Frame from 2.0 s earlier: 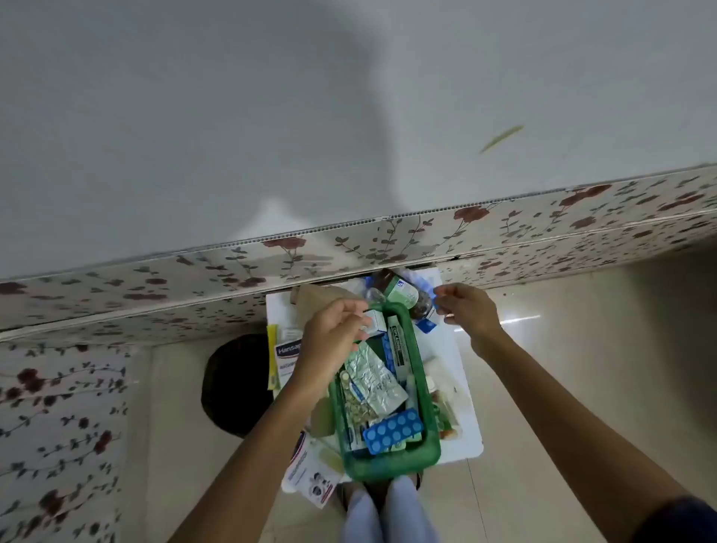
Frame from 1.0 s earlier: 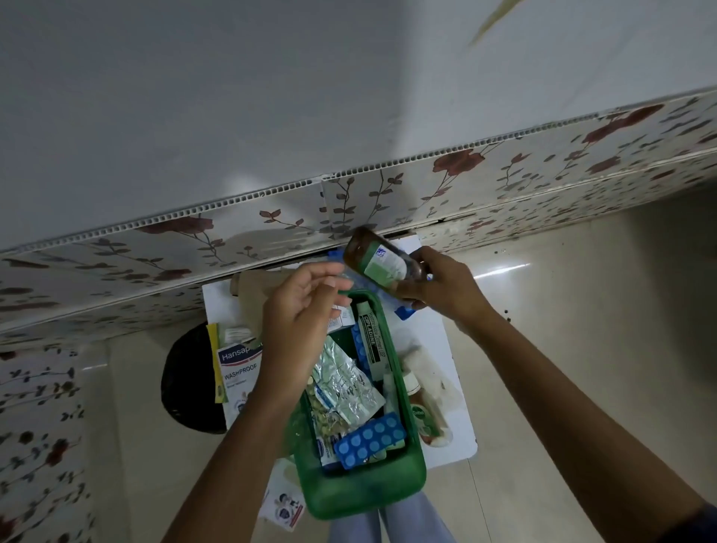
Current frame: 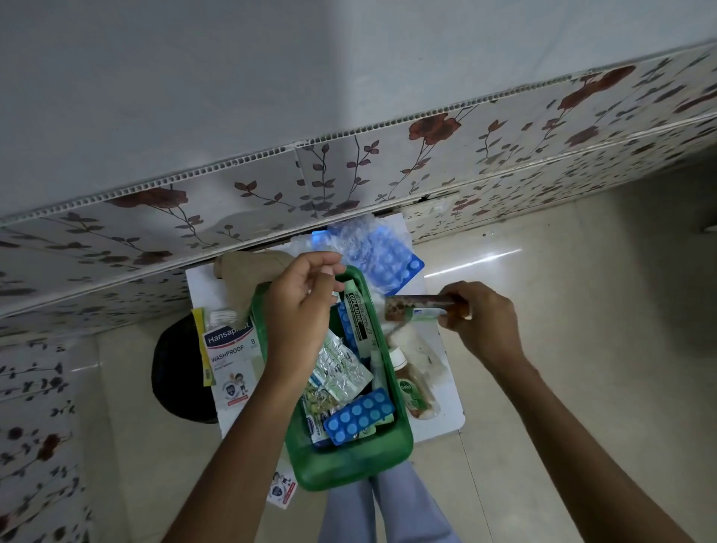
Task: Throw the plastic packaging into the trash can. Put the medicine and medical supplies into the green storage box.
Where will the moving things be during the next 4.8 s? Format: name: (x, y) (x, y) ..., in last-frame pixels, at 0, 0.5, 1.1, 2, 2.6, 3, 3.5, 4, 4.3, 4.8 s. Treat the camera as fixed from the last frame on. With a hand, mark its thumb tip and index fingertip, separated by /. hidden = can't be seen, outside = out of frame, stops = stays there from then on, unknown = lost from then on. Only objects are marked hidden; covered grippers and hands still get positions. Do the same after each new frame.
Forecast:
large amber bottle with green label: (421, 308) (399, 297) (401, 309) stops
clear plastic wrapper: (361, 241) (361, 241) (345, 232) (24, 394) (165, 402) (184, 384) (188, 395) (194, 411) stops
brown paper packaging: (249, 274) (249, 274) (285, 270) (85, 361) (152, 387) (178, 364) (81, 442) hidden hidden hidden
Hansaplast plaster pack: (282, 484) (282, 484) (282, 484) (282, 484) (282, 484) (282, 484) (282, 484) (271, 464) (263, 468) (225, 476)
small Dettol bottle: (411, 389) (411, 389) (411, 389) (411, 389) (411, 389) (411, 389) (411, 389) (411, 389) (415, 370) (410, 413)
left hand: (325, 269)/(341, 258) (322, 256)/(338, 244) (293, 286)/(284, 259) (23, 376)/(45, 354) (60, 446)/(66, 422) (115, 433)/(115, 419) (131, 430)/(134, 418) (277, 460)/(228, 435) (253, 461)/(227, 456) (165, 472)/(180, 445)
right hand: (437, 318)/(441, 299) (412, 294)/(419, 275) (380, 223)/(380, 227) (118, 333)/(80, 319) (170, 367)/(166, 372) (189, 381)/(191, 367) (142, 398)/(104, 410) (431, 374)/(433, 352) (405, 385)/(420, 354) (408, 377)/(417, 343)

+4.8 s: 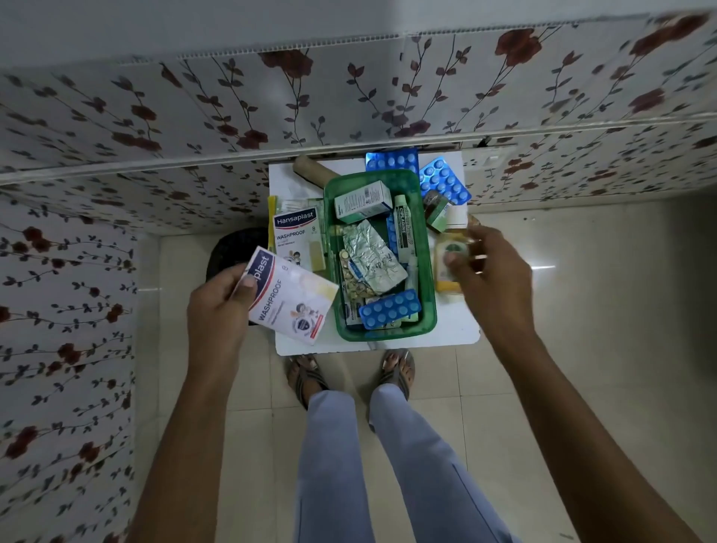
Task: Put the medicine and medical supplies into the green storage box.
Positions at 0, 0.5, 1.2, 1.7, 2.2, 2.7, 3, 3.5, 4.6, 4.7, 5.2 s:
large amber bottle with green label: (438, 212) (444, 215) (465, 202) (386, 241) (391, 232) stops
Hansaplast plaster pack: (291, 296) (361, 292) (394, 294) (376, 290) (376, 290) (376, 290) (376, 290) (376, 290) (376, 290) hidden hidden
small Dettol bottle: (451, 261) (351, 239) (351, 239) (351, 239) (351, 239) (351, 239) (351, 239) (351, 239) hidden hidden hidden
Hansaplast plaster pack: (299, 237) (299, 237) (299, 237) (299, 237) (302, 233) (300, 237) (294, 235) (276, 216) (268, 220) (268, 220) (342, 224)
blue pill blister pack: (445, 181) (445, 181) (445, 181) (445, 181) (445, 181) (435, 191) (438, 195) (443, 181) (358, 219) stops
cotton swab pack with yellow packet: (290, 207) (290, 207) (290, 207) (290, 207) (290, 207) (290, 207) (290, 207) (290, 207) (386, 274) (370, 295) (372, 298)
left hand: (251, 276)/(264, 264) (336, 260)/(349, 247) (371, 276)/(383, 247) (307, 236)/(323, 212) (304, 241)/(296, 227) (323, 245)/(286, 242) (318, 237)/(281, 238) (281, 215)/(275, 209) (273, 224)/(267, 214) (266, 223)/(265, 215) (334, 228)/(335, 222)
right hand: (450, 251)/(462, 229) (452, 218)/(470, 194) (456, 207)/(469, 197) (398, 254)/(409, 208) (425, 220)/(416, 203) (439, 206)/(462, 179) (430, 214)/(468, 188) (459, 190)/(468, 181) (397, 258)/(413, 232) (384, 278)/(397, 251) (409, 252)/(413, 230)

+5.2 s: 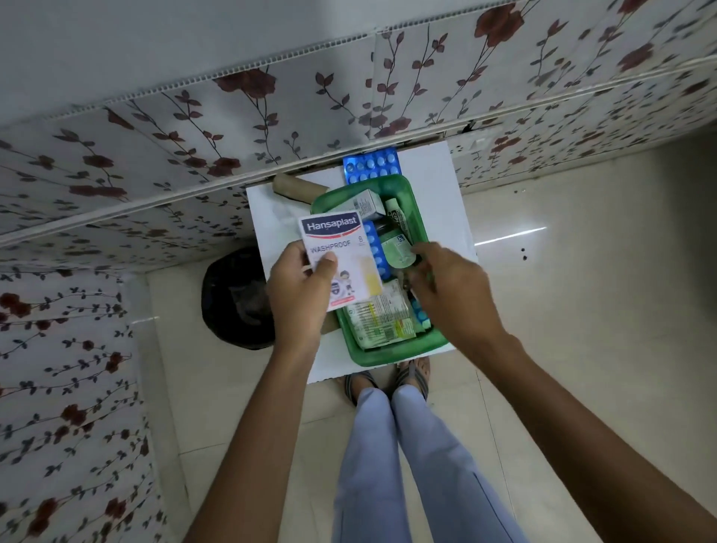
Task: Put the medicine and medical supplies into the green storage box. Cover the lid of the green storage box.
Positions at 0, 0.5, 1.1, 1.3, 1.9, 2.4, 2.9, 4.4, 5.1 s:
Hansaplast plaster pack: (341, 259) (387, 234) stops
blue pill blister pack: (371, 166) (371, 166) (371, 166) (371, 166) (371, 166) (371, 166) (382, 167) (408, 327) (401, 323)
white gauze roll: hidden hidden (391, 246) (369, 235) (392, 226) (400, 221) stops
tan bandage roll: (329, 322) (329, 322) (318, 301) (288, 278) (317, 264) (341, 252) stops
tan bandage roll: (299, 188) (299, 188) (299, 188) (299, 188) (299, 188) (308, 188) (281, 194) (379, 335) (379, 335)
left hand: (330, 255)/(331, 248) (309, 246)/(292, 220) (323, 303)/(305, 286) (300, 273)/(275, 259) (363, 231)/(341, 212) (290, 215)/(310, 180) (296, 197)/(280, 192) (341, 294)/(332, 270) (326, 303)/(336, 276)
right hand: (414, 266)/(414, 241) (439, 283)/(456, 248) (390, 240)/(400, 213) (380, 243)/(381, 217) (402, 216)/(407, 191) (389, 166)/(412, 170) (401, 178)/(416, 163) (401, 312)/(395, 287) (450, 232)/(454, 225)

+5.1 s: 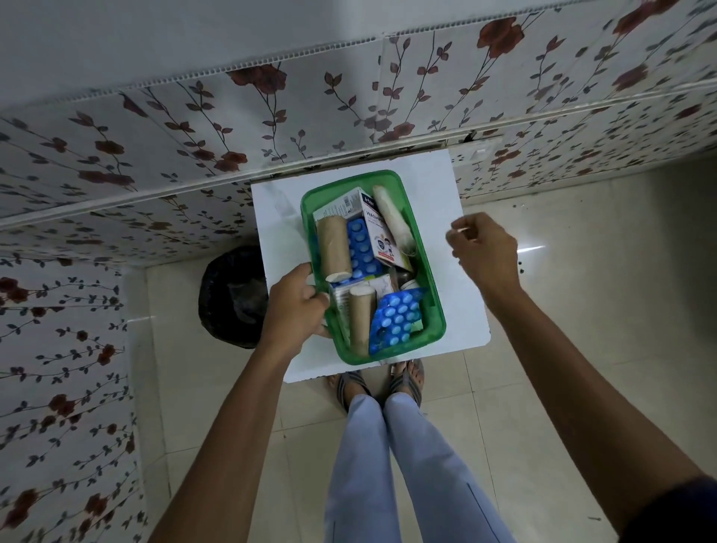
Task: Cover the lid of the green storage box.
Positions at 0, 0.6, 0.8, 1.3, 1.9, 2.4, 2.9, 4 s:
Hansaplast plaster pack: (383, 233) (343, 226) (361, 213) hidden hidden hidden hidden hidden
blue pill blister pack: (360, 249) (323, 246) (352, 243) hidden hidden hidden hidden hidden
blue pill blister pack: (395, 319) (361, 310) (382, 315) hidden hidden hidden hidden hidden
cotton swab pack with yellow packet: (347, 306) (314, 297) (340, 301) hidden hidden hidden hidden hidden
white gauze roll: (393, 219) (354, 213) hidden hidden hidden hidden hidden hidden
tan bandage roll: (334, 247) (296, 248) (326, 244) (326, 244) hidden hidden hidden hidden
tan bandage roll: (361, 319) (327, 314) (353, 315) (353, 315) hidden hidden hidden hidden
green storage box: (373, 268) (323, 256) (326, 252) (326, 252) (326, 252) (357, 253) (370, 254) (380, 272)
green lid with yellow label: hidden (427, 225) (390, 232) (389, 253) (360, 259) (380, 262) stops
left hand: (322, 297)/(333, 271) (291, 295)/(295, 268) (321, 291)/(328, 263) (314, 238)/(322, 222) (329, 253)/(328, 238) (338, 233)/(317, 218) (346, 213)/(334, 218) (360, 310)/(341, 276)
right hand: (447, 233)/(451, 227) (449, 221)/(458, 218) (380, 260)/(410, 240) (376, 252)/(420, 201) (359, 264)/(401, 204) (398, 198)/(435, 171) (390, 187)/(403, 179) (417, 319)/(423, 266)

